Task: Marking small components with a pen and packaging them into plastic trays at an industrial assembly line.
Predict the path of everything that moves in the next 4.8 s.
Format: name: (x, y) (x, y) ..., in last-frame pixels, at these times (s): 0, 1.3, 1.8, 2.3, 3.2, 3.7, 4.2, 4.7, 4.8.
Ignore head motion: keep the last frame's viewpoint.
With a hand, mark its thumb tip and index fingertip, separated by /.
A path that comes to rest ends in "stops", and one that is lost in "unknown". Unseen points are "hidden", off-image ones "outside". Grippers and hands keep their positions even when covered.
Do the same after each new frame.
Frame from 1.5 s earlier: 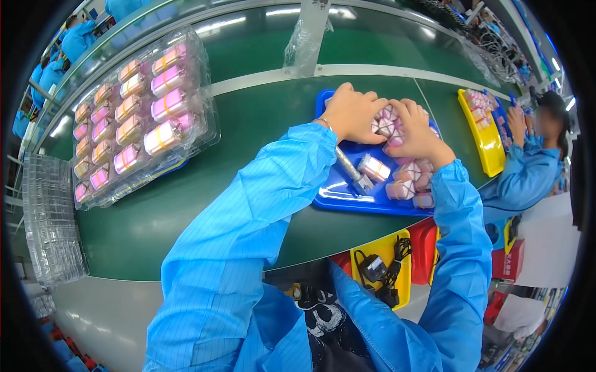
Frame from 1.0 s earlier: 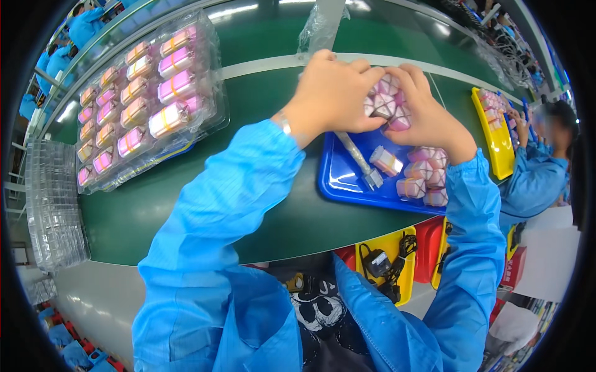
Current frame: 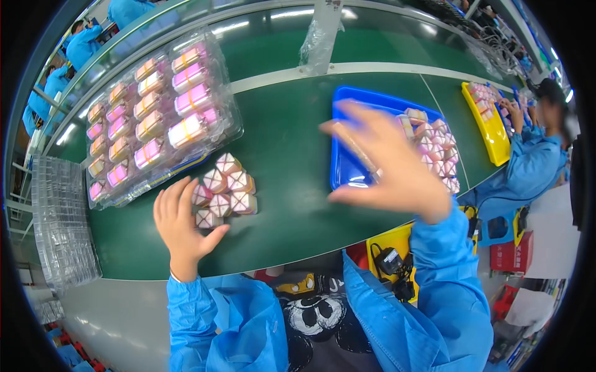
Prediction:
white-handled metal tool: (355, 149) (355, 149) (355, 149) (355, 149) (403, 140) (311, 218) (310, 224) (298, 231) (304, 235)
larger bunch of pink-white components: (437, 151) (434, 157) (377, 153) (276, 156) (268, 154) stops
rubber-banded pink-white component: hidden hidden hidden hidden (269, 245) (280, 243) stops
left hand: (230, 222)/(193, 181) (422, 186)/(433, 146) (362, 194)/(367, 137) (284, 186)/(268, 135) (293, 237)/(276, 221) (310, 238)/(288, 227) (310, 234)/(285, 227) (311, 235)/(292, 220) (310, 237)/(296, 220)
right hand: (340, 193)/(336, 127) (426, 183)/(441, 153) (375, 191)/(384, 142) (286, 186)/(283, 136) (391, 128)/(384, 138) (282, 221)/(281, 215) (268, 231)/(271, 220) (278, 233)/(288, 240) (280, 238)/(289, 242)

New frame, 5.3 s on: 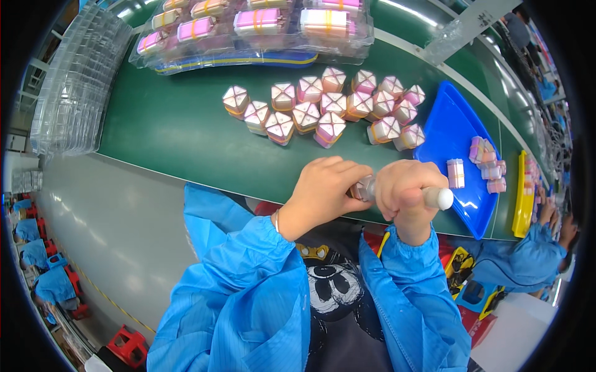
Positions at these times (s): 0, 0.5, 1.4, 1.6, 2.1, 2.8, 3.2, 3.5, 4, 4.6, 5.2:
white-handled metal tool: (404, 193) (399, 189) (452, 165) (413, 141) (411, 165) (430, 188) (409, 186) (404, 188) (408, 183) (375, 168) (426, 147)
rubber-banded pink-white component: (359, 190) (358, 190) (328, 182) (326, 176) (239, 155) (202, 151) stops
rubber-banded pink-white component: (383, 129) (383, 129) (383, 129) (383, 130) (376, 153) (365, 185) (364, 188) (362, 189) (362, 186) (349, 195) (260, 166)
left hand: (364, 200)/(366, 177) (364, 201)/(366, 177) (287, 146)/(349, 163) (299, 152)/(340, 155) (253, 165)/(226, 143) (375, 208)/(374, 167) (373, 203)/(373, 175) (370, 203)/(371, 175) (369, 199)/(370, 172) (326, 153)/(352, 162) (274, 174)/(253, 151)
right hand: (395, 194)/(391, 202) (380, 165)/(392, 191) (440, 134)/(435, 134) (395, 135)/(403, 122) (380, 166)/(389, 127) (460, 168)/(432, 168) (399, 165)/(388, 174) (390, 159)/(385, 173) (412, 161)/(404, 172) (349, 175)/(346, 168) (410, 148)/(423, 131)

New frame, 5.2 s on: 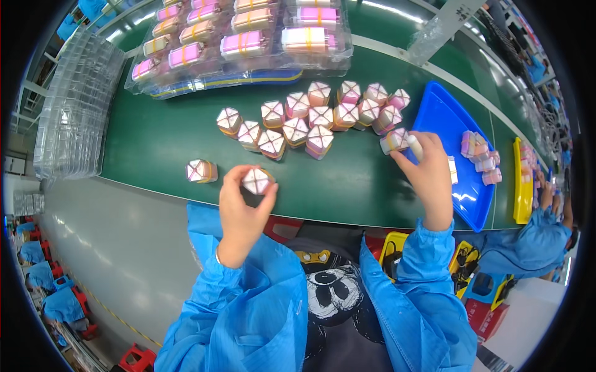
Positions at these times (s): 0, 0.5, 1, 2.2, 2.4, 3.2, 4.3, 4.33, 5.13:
white-handled metal tool: (415, 148) (381, 191) (420, 185) (389, 182) (392, 189) (451, 176) (348, 143) (349, 142) (402, 177)
rubber-banded pink-white component: (395, 140) (356, 185) (360, 188) (360, 188) (359, 190) (357, 190) (285, 183) (282, 181) (263, 180)
rubber-banded pink-white component: (319, 141) (319, 141) (319, 141) (319, 141) (319, 141) (319, 141) (319, 141) (318, 140) (366, 171)
left hand: (271, 188)/(249, 167) (322, 236)/(301, 205) (372, 197)/(366, 177) (379, 197)/(367, 181) (377, 196)/(368, 181) (369, 196)/(365, 175) (295, 194)/(279, 166) (291, 192)/(275, 165) (358, 216)/(347, 166)
right hand: (400, 151)/(411, 133) (363, 205)/(363, 172) (445, 163)/(416, 158) (367, 158)/(371, 179) (365, 165)/(374, 188) (463, 148)/(449, 164) (326, 146)/(335, 121) (323, 148)/(333, 123) (372, 189)/(381, 155)

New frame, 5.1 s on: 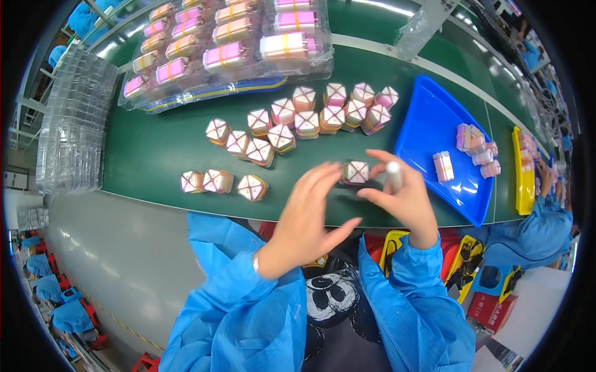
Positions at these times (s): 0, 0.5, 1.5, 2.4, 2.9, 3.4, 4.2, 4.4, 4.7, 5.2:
white-handled metal tool: (394, 177) (393, 168) (398, 163) (402, 190) (449, 188) (401, 183) (377, 190) (402, 185) (390, 170) (423, 200)
rubber-banded pink-white component: (356, 173) (353, 176) (355, 175) (384, 173) (388, 168) stops
rubber-banded pink-white component: (375, 119) (375, 119) (375, 119) (375, 119) (378, 140) (352, 190) (344, 193) (349, 189) (350, 198) (384, 201)
left hand: (351, 219)/(334, 169) (368, 187)/(360, 167) (367, 186)/(359, 166) (345, 175)/(342, 155) (374, 156)/(369, 130) (350, 203)/(347, 177) (348, 205)/(344, 181) (350, 204)/(348, 178) (348, 199)/(354, 178) (355, 138)/(350, 119)
right hand: (363, 190)/(371, 155) (387, 149)/(365, 151) (394, 136)/(390, 161) (396, 191)/(382, 167) (425, 170)/(422, 147) (402, 168)/(377, 155) (352, 172)/(358, 192) (404, 165)/(396, 184) (367, 173)/(372, 175) (396, 213)/(391, 189)

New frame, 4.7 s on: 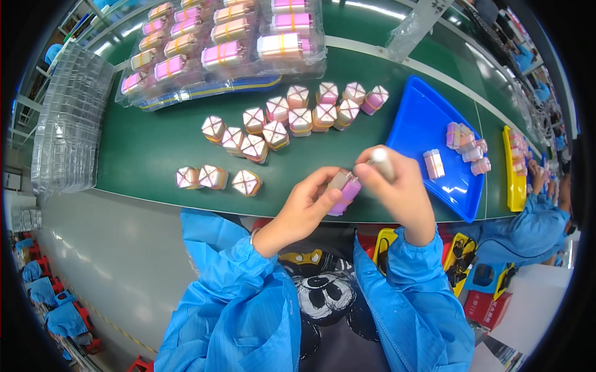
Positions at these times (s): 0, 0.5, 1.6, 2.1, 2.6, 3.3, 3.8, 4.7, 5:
white-handled metal tool: (381, 165) (414, 195) (402, 184) (357, 192) (359, 181) (372, 160) (378, 188) (370, 188) (349, 191)
rubber-banded pink-white component: (342, 193) (375, 195) hidden hidden (380, 188) stops
rubber-banded pink-white component: (346, 113) (348, 112) (331, 189) (321, 194) (326, 191) (335, 182) (362, 167) hidden hidden
rubber-banded pink-white component: hidden hidden (344, 112) (344, 112) (344, 112) (344, 112) (351, 109) (321, 192) (316, 197)
left hand: (341, 193)/(345, 174) (346, 134)/(341, 117) (340, 202)/(331, 176) (336, 204)/(327, 176) (337, 204)/(327, 175) (298, 158)/(311, 135) (355, 120)/(352, 93) (327, 205)/(328, 177) (327, 208)/(324, 183)
right hand: (359, 167)/(363, 170) (388, 208)/(382, 184) (410, 168)/(389, 150) (325, 176)/(319, 177) (339, 167)/(330, 170) (345, 171)/(348, 161) (367, 189)/(354, 165) (364, 181)/(338, 154) (320, 191)/(306, 175)

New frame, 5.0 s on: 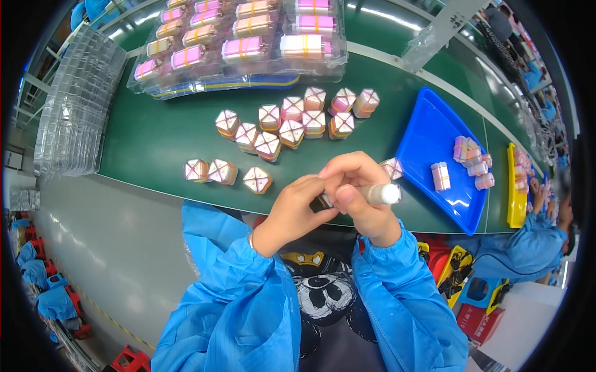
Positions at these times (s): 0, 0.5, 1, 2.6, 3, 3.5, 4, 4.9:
white-handled metal tool: (365, 195) (358, 190) (360, 194) (375, 204) (385, 206) (427, 204) (348, 184) (377, 154)
rubber-banded pink-white component: (325, 199) (324, 200) (322, 200) (353, 182) stops
rubber-banded pink-white component: (366, 102) (366, 102) (366, 102) (366, 102) (375, 103) (323, 190) (316, 193) (322, 190)
left hand: (335, 211)/(334, 187) (333, 211)/(331, 190) (335, 210)/(335, 187) (375, 119)/(370, 91) (374, 113)/(371, 89) (327, 203)/(325, 176) (328, 205)/(324, 177) (261, 171)/(316, 151)
right hand: (337, 194)/(323, 176) (320, 186)/(322, 190) (325, 195)/(329, 199) (366, 202)/(351, 185) (370, 200)/(363, 180) (452, 193)/(427, 165) (322, 168)/(316, 171) (349, 143)/(352, 150)

